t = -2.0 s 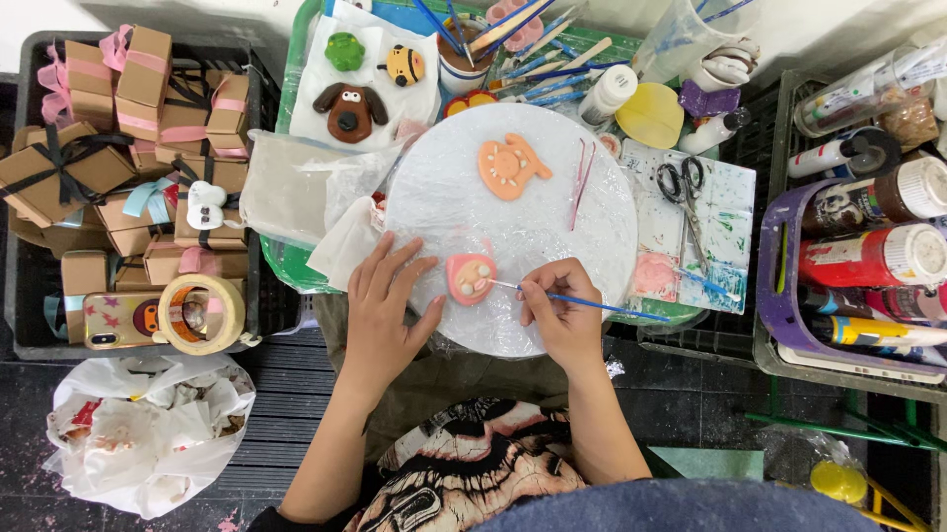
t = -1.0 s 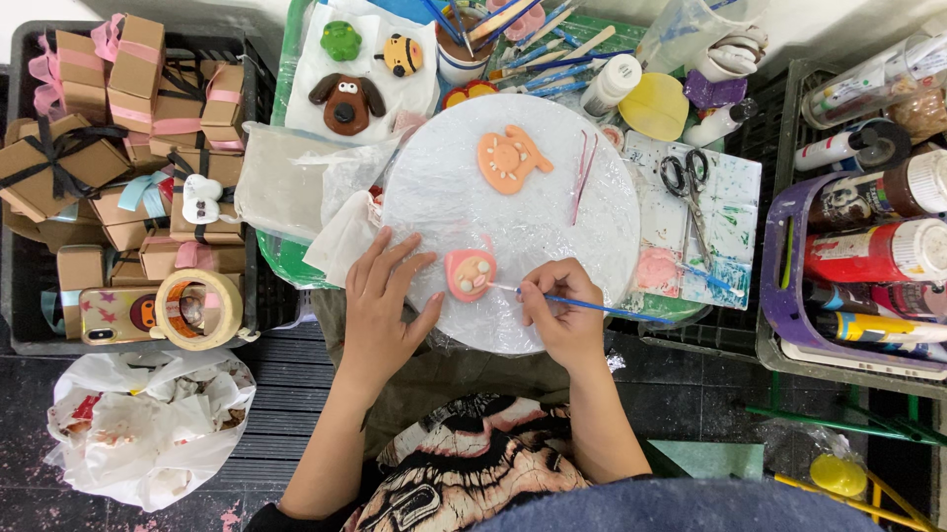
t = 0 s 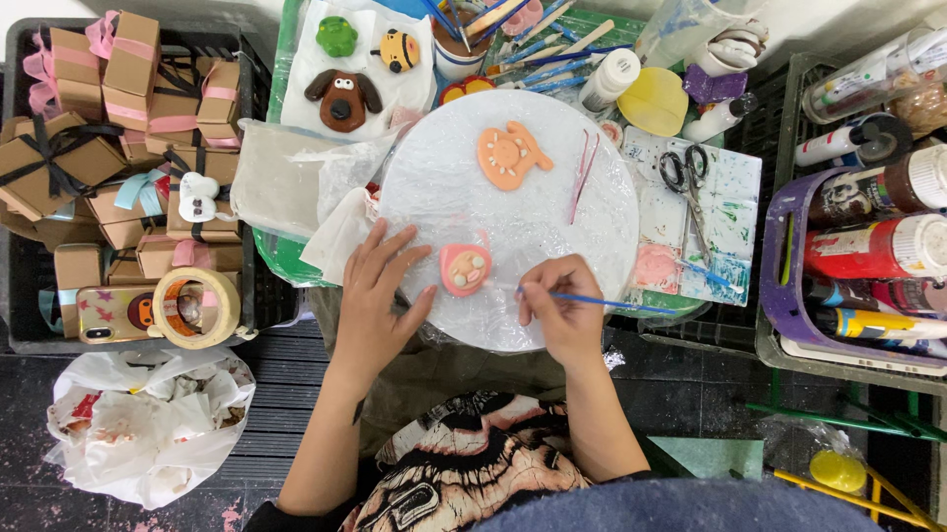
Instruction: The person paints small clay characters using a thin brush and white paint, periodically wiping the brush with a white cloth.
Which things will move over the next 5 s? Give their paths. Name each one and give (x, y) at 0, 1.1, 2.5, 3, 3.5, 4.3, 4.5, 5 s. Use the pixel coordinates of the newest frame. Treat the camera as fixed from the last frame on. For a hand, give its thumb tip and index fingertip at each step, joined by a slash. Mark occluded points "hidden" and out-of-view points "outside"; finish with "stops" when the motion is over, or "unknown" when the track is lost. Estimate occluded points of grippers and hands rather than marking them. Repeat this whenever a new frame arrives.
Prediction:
thin blue paintbrush: (583, 299) (562, 286) (569, 313) (560, 328) (563, 326) (627, 305) (657, 302) (682, 304)
paint-stained white cloth: (339, 236) (339, 236) (339, 236) (339, 236) (339, 236) (339, 236) (339, 236) (348, 308)
left hand: (431, 290)/(424, 251) (417, 274)/(420, 241) (422, 282)/(421, 248) (427, 288)/(424, 258) (427, 288)/(423, 259) (462, 322)/(445, 289) (483, 345)/(482, 320) (371, 308)/(366, 277)
right hand: (530, 282)/(544, 281) (501, 278)/(511, 276) (509, 288)/(517, 288) (502, 295)/(512, 297) (505, 292)/(517, 295) (575, 274)/(583, 272) (612, 273)/(609, 273) (640, 266)/(644, 269)

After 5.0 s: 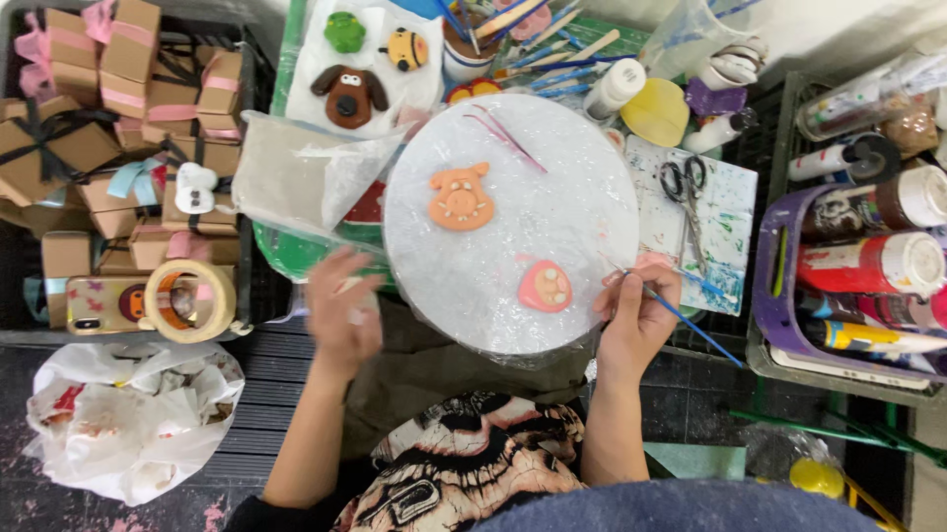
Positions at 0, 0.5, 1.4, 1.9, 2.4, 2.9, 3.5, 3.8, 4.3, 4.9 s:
thin blue paintbrush: (676, 312) (666, 309) (372, 259) (388, 272) (384, 297) (689, 318) (655, 351) (665, 351) (645, 349) (637, 345)
round white turntable: (511, 225) (511, 225) (511, 225) (511, 225) (511, 225) (511, 225) (516, 238) (513, 245) (509, 237) (509, 237)
paint-stained white cloth: (355, 300) (316, 321) (236, 251) (309, 238) (322, 263) (323, 275) stops
left hand: (371, 306)/(367, 275) (332, 323)/(329, 321) (272, 255)/(263, 243) (358, 250)/(328, 255) (356, 282)/(320, 264) (324, 305)/(292, 287) (490, 352)/(488, 340) (482, 350)/(482, 332) stops
right hand: (636, 274)/(640, 277) (631, 272)/(635, 271) (384, 234)/(372, 219) (381, 260)/(377, 230) (371, 266)/(373, 241) (674, 278)/(671, 270) (623, 315)/(633, 317) (627, 305)/(631, 312) (612, 306)/(610, 307) (605, 306)/(604, 308)

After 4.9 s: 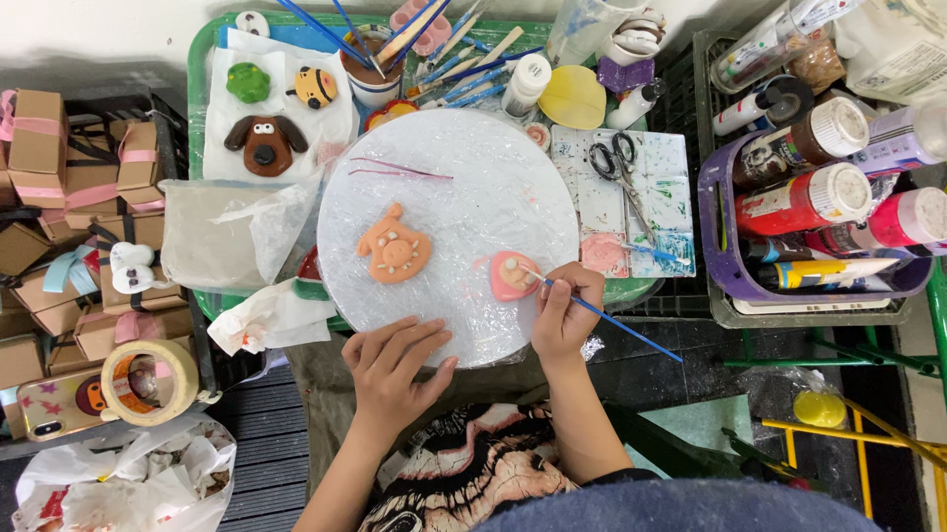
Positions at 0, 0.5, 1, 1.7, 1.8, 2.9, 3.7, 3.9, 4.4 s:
thin blue paintbrush: (599, 312) (603, 314) (607, 312) (616, 313) (619, 313) (557, 185) stops
right hand: (560, 281)/(561, 283) (563, 283)/(562, 282) (569, 283)/(565, 282) (579, 282)/(576, 279) (581, 280)/(578, 278) (522, 219)/(537, 233) stops

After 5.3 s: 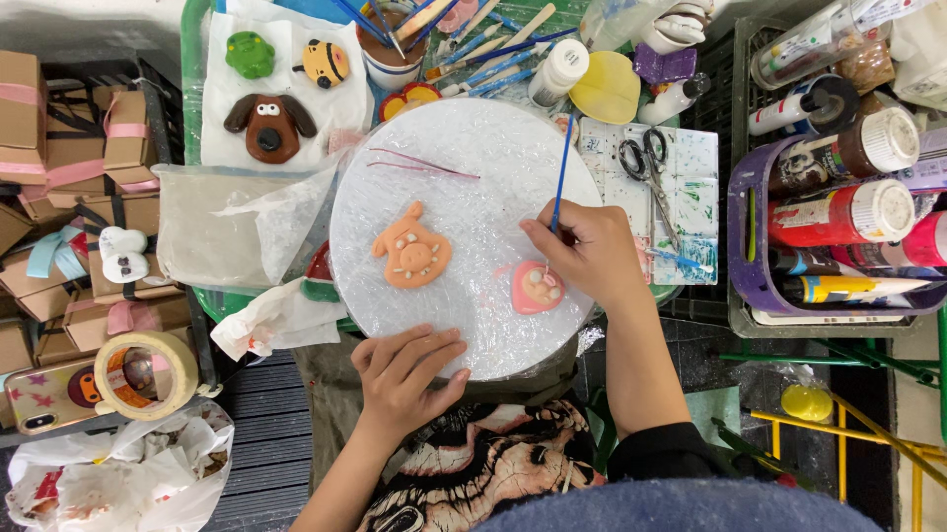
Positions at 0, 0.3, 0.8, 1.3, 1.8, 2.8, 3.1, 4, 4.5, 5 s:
thin blue paintbrush: (559, 195) (555, 199) (537, 200) (541, 201) (633, 210) (645, 272) (642, 272) (687, 294) (644, 298) (551, 322)
right hand: (528, 224)/(547, 236) (524, 229)/(543, 241) (511, 231)/(536, 237) (515, 230)/(539, 238) (579, 224)/(573, 237) (584, 268)/(577, 275) (581, 268)/(574, 275) (621, 276)/(605, 270) (594, 272)/(598, 266) (486, 316)/(495, 312)

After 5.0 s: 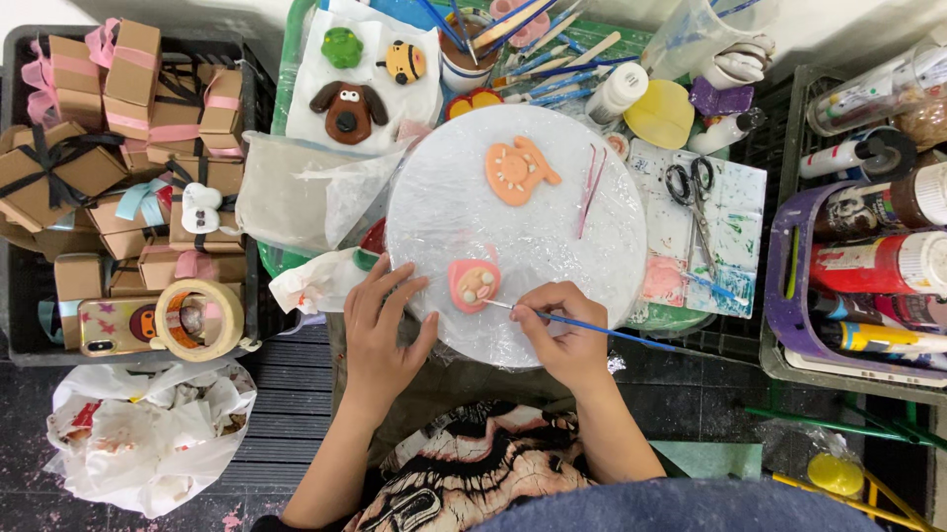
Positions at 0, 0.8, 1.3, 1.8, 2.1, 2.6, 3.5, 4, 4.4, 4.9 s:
thin blue paintbrush: (583, 325) (576, 348) (575, 349) (576, 343) (586, 340) (707, 341) (727, 313) (723, 312) (722, 315) (711, 321)
right hand: (521, 310)/(530, 307) (521, 306)/(538, 309) (519, 307)/(534, 311) (519, 305)/(533, 306) (526, 304)/(537, 307) (660, 300)/(672, 301) (688, 290)/(692, 296) (680, 290)/(687, 295) (687, 295)/(692, 295) (688, 302)/(683, 297)

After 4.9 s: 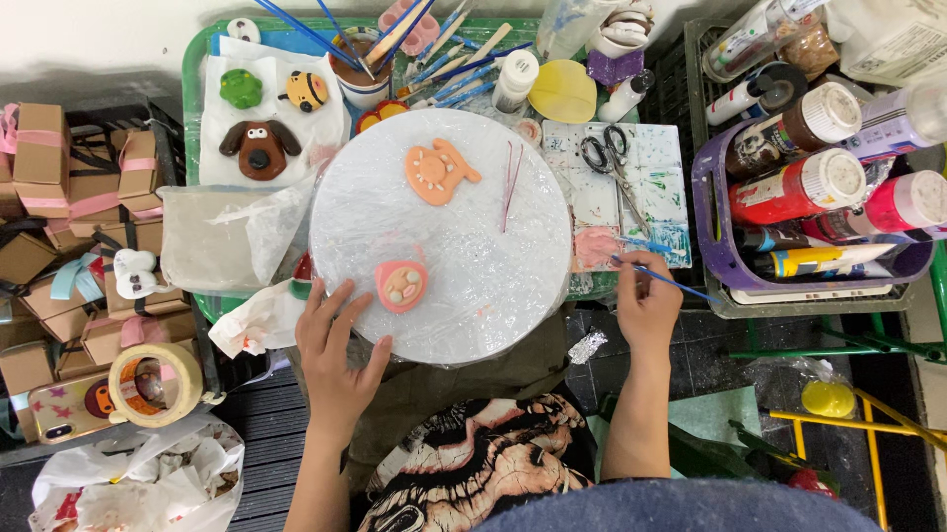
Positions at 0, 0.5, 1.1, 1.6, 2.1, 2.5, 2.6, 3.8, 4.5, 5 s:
thin blue paintbrush: (657, 276) (669, 291) (554, 283) (510, 294) (515, 289) (509, 254) (509, 256) (525, 249) (531, 208) (484, 263)
left hand: (389, 335)/(367, 301) (389, 335)/(368, 301) (392, 338)/(370, 302) (394, 338)/(371, 300) (393, 336)/(370, 299) (394, 338)/(370, 301) (393, 339)/(369, 300) (397, 340)/(372, 302) (377, 328)/(360, 298) (388, 310)/(356, 268)
right hand: (632, 264)/(627, 260) (650, 268)/(636, 266) (515, 278)/(514, 276) (464, 286)/(460, 279) (475, 282)/(472, 279) (465, 260)/(464, 260) (467, 260)/(466, 261) (485, 252)/(482, 253) (477, 219)/(475, 213) (439, 258)/(438, 256)

